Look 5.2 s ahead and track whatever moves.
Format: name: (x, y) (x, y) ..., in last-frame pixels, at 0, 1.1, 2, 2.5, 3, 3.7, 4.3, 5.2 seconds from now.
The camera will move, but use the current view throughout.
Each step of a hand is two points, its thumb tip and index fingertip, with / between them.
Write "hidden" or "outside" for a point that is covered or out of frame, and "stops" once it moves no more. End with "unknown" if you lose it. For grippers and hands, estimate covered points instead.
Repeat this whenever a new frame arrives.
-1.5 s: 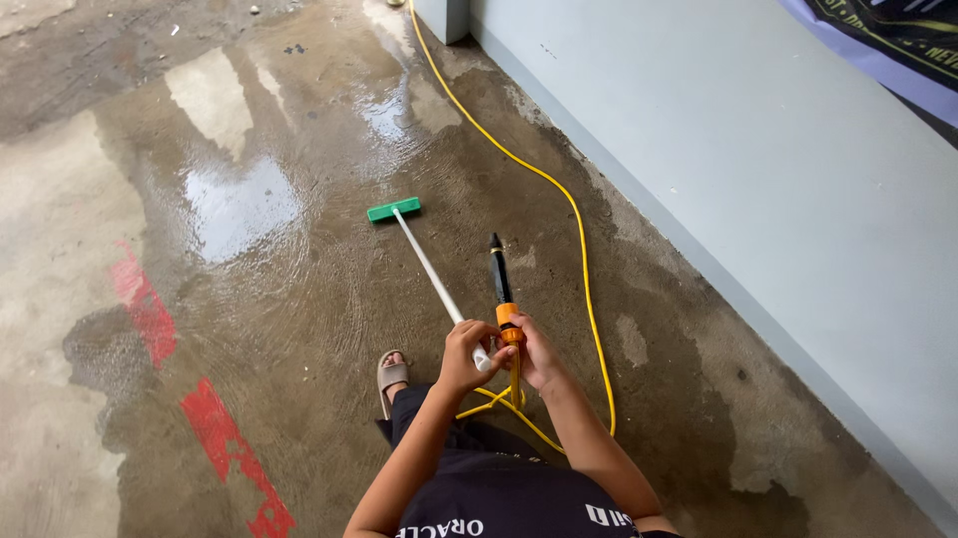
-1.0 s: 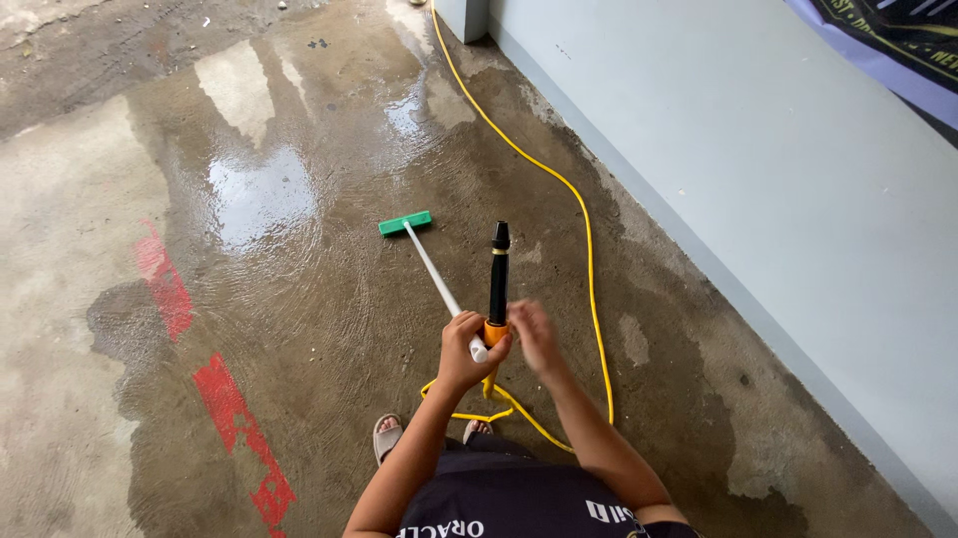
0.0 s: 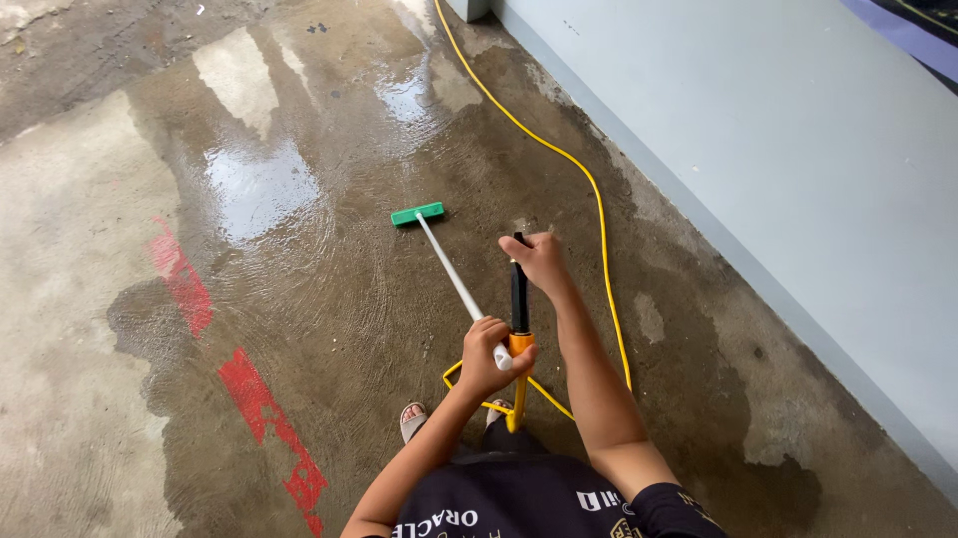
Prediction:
green floor brush with white handle: (449, 272) (441, 266) (435, 256) (419, 238) (419, 245) (418, 248) stops
yellow hose with black and orange spray nozzle: (519, 311) (512, 291) (466, 264) (479, 299) (483, 307) (479, 311) (465, 296) (462, 292)
left hand: (531, 349)/(507, 349) (520, 329)/(494, 330) (492, 289)/(468, 300) (435, 263)/(432, 257) (447, 262)/(446, 257) (456, 266)/(445, 274) (439, 259)/(430, 278) (438, 251)/(428, 272)
right hand: (498, 240)/(510, 261) (523, 228)/(509, 237) (489, 308)/(490, 300) (521, 313)/(499, 331) (514, 337)/(498, 351) (499, 306)/(473, 336) (465, 309)/(467, 312) (456, 303)/(461, 289)

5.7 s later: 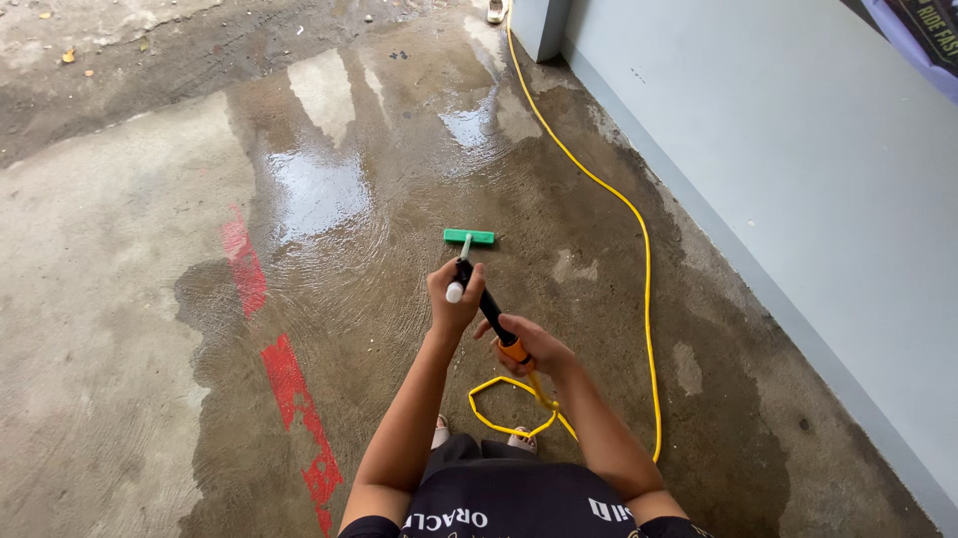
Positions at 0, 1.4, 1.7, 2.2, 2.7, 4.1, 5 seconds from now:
green floor brush with white handle: (465, 251) (467, 250) (466, 247) (468, 248) (467, 260) (472, 262) (431, 263)
yellow hose with black and orange spray nozzle: (494, 317) (497, 293) (498, 295) (505, 308) (559, 278) (535, 280) (483, 287)
left hand: (481, 265)/(471, 282) (474, 250)/(455, 270) (478, 255)/(476, 258) (483, 263)/(482, 265) (485, 286)/(483, 296) (506, 313)/(494, 328) (475, 295)/(466, 315)
right hand: (503, 315)/(478, 335) (493, 309)/(505, 297) (507, 305)/(505, 307) (520, 304)/(503, 327) (565, 267)/(549, 270) (531, 281)/(531, 273) (471, 331)/(479, 287)

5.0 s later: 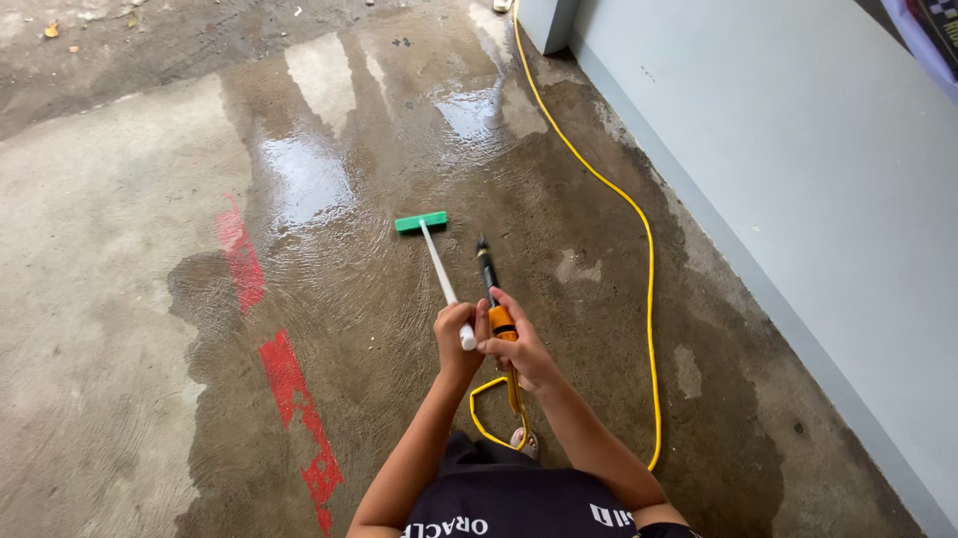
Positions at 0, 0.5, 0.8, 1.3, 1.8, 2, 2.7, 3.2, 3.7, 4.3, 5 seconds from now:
green floor brush with white handle: (440, 271) (428, 247) (420, 255) (417, 264) (418, 254) (421, 260) (426, 285) (428, 264) (409, 256) (429, 271) (453, 314)
yellow hose with black and orange spray nozzle: (494, 296) (484, 287) (471, 291) (484, 288) (480, 304) (472, 288) (431, 280) (445, 277) (512, 270) (535, 280) (567, 344)
left hand: (486, 304)/(476, 324) (478, 308)/(469, 305) (461, 306)/(450, 315) (472, 328)/(461, 337) (466, 318)/(448, 303) (459, 327)/(460, 318) (475, 366)/(461, 367) (470, 327)/(454, 336) (427, 307)/(422, 309) (482, 351)/(453, 353) (500, 404)/(499, 372)
right hand: (482, 344)/(490, 295) (465, 332)/(485, 279) (463, 322)/(458, 299) (474, 333)/(479, 285) (474, 315)/(475, 295) (470, 324)/(458, 318) (411, 341)/(429, 319) (434, 306)/(437, 291) (512, 276)/(521, 285) (537, 283)/(539, 292) (576, 351)/(567, 361)

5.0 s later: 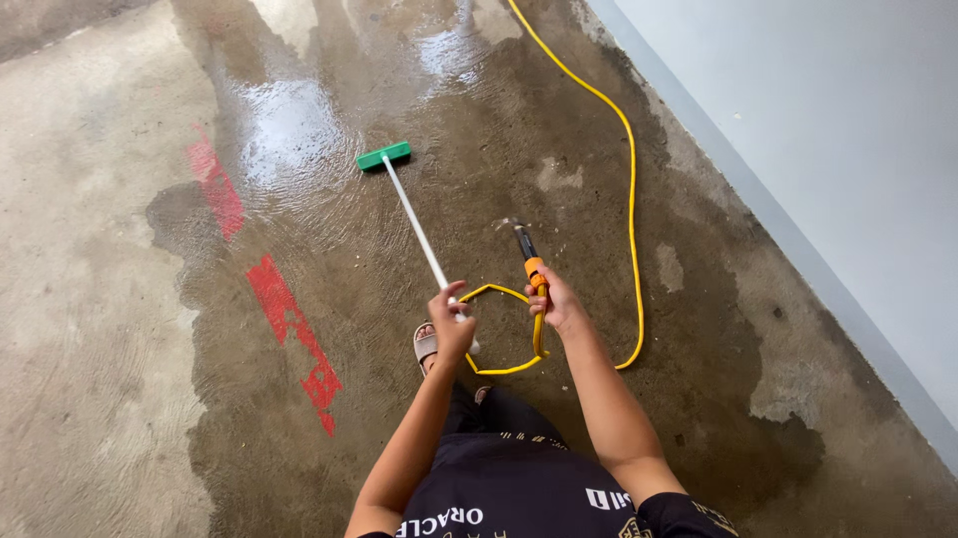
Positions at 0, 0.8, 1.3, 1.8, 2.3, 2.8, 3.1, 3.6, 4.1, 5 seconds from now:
yellow hose with black and orange spray nozzle: (531, 259) (492, 281) (484, 291) (473, 277) (473, 276) (487, 275) (493, 273) (517, 284) (515, 295) (511, 291)
left hand: (466, 319)/(463, 288) (490, 311)/(498, 320) (477, 312)/(486, 330) (462, 295)/(468, 317) (465, 293)/(468, 317) (479, 292)/(483, 312) (487, 293)/(496, 311) (509, 306)/(512, 322) (522, 321)/(517, 339) (514, 309)/(524, 327)
right hand: (540, 265)/(533, 275) (494, 292)/(492, 303) (493, 241)/(478, 250) (478, 232)/(485, 245) (483, 233)/(479, 248) (504, 229)/(496, 248) (488, 275)/(481, 280) (523, 277)/(510, 279) (517, 256)/(519, 270) (515, 293)/(505, 308)

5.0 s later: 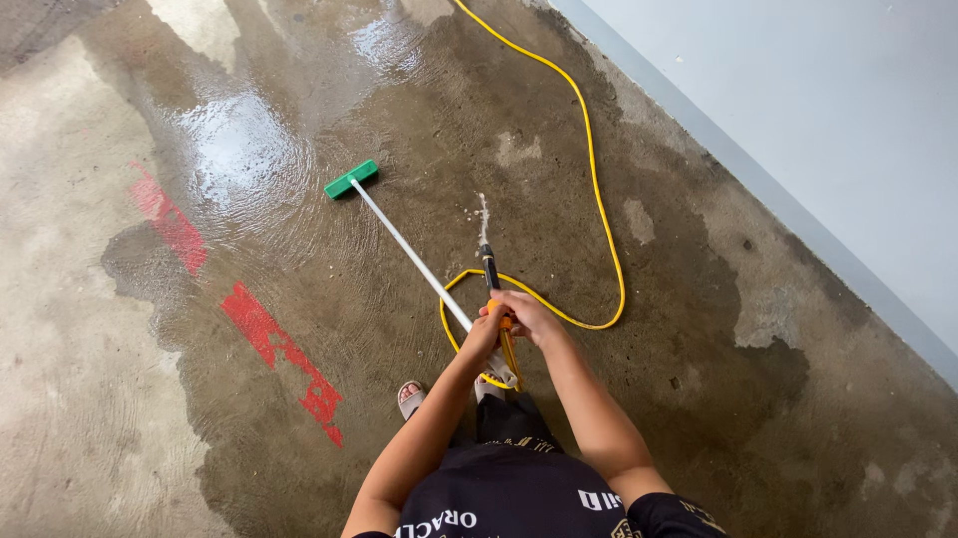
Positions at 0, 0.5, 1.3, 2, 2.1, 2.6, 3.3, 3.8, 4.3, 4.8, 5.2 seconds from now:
green floor brush with white handle: (416, 260) (416, 260) (401, 251) (428, 237) (432, 250) (509, 297) (661, 390) (797, 506) (785, 452) (728, 336) (822, 448)
yellow hose with black and orange spray nozzle: (494, 287) (519, 272) (510, 266) (515, 257) (513, 256) (527, 263) (635, 307) (720, 368) (746, 381) (743, 356) (781, 341)
left hand: (500, 304)/(513, 319) (499, 324)/(489, 301) (490, 318)/(475, 323) (488, 295)/(463, 313) (485, 306)/(459, 326) (590, 373)/(561, 390) (836, 506)/(808, 536) outside outside (889, 443)/(885, 454) outside
right hand: (499, 290)/(491, 304) (521, 269)/(521, 261) (517, 263)/(515, 253) (515, 253)/(515, 243) (514, 252)/(514, 242) (520, 256)/(521, 246) (633, 302)/(625, 288) (723, 367)/(713, 348) (754, 383)/(742, 361) (754, 364)/(736, 345) (796, 348)/(773, 326)

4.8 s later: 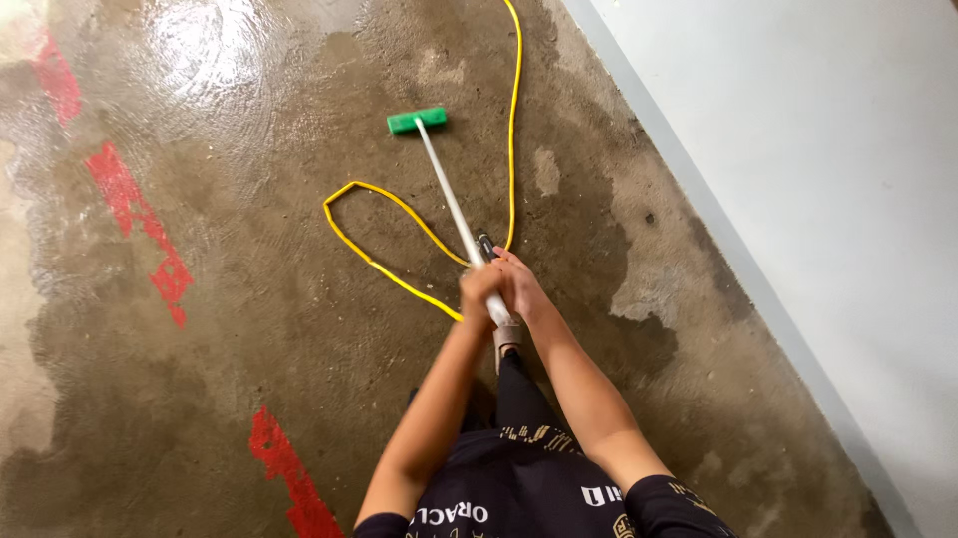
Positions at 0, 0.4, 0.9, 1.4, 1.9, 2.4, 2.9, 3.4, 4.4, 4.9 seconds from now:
green floor brush with white handle: (452, 206) (462, 270) (477, 231) (478, 214) (474, 229) (496, 258) (481, 273) (445, 213) (398, 139) (372, 72)
yellow hose with black and orange spray nozzle: (491, 256) (516, 241) (515, 229) (507, 230) (520, 225) (510, 251) (488, 218) (477, 210) (444, 161) (420, 116)
left hand: (509, 285)/(498, 289) (483, 332)/(482, 358) (513, 268)/(507, 296) (520, 279)/(519, 295) (488, 316)/(482, 328) (544, 329)/(540, 347) (511, 320)/(504, 337) (488, 274)/(483, 285) (453, 192)/(445, 215) (408, 140)/(398, 161)
right hand: (494, 261)/(492, 248) (521, 245)/(517, 229) (519, 228)/(515, 214) (513, 232)/(506, 217) (520, 222)/(521, 213) (509, 249)/(511, 239) (489, 219)/(491, 209) (477, 228)/(473, 215) (446, 182)/(436, 153) (417, 132)/(412, 106)

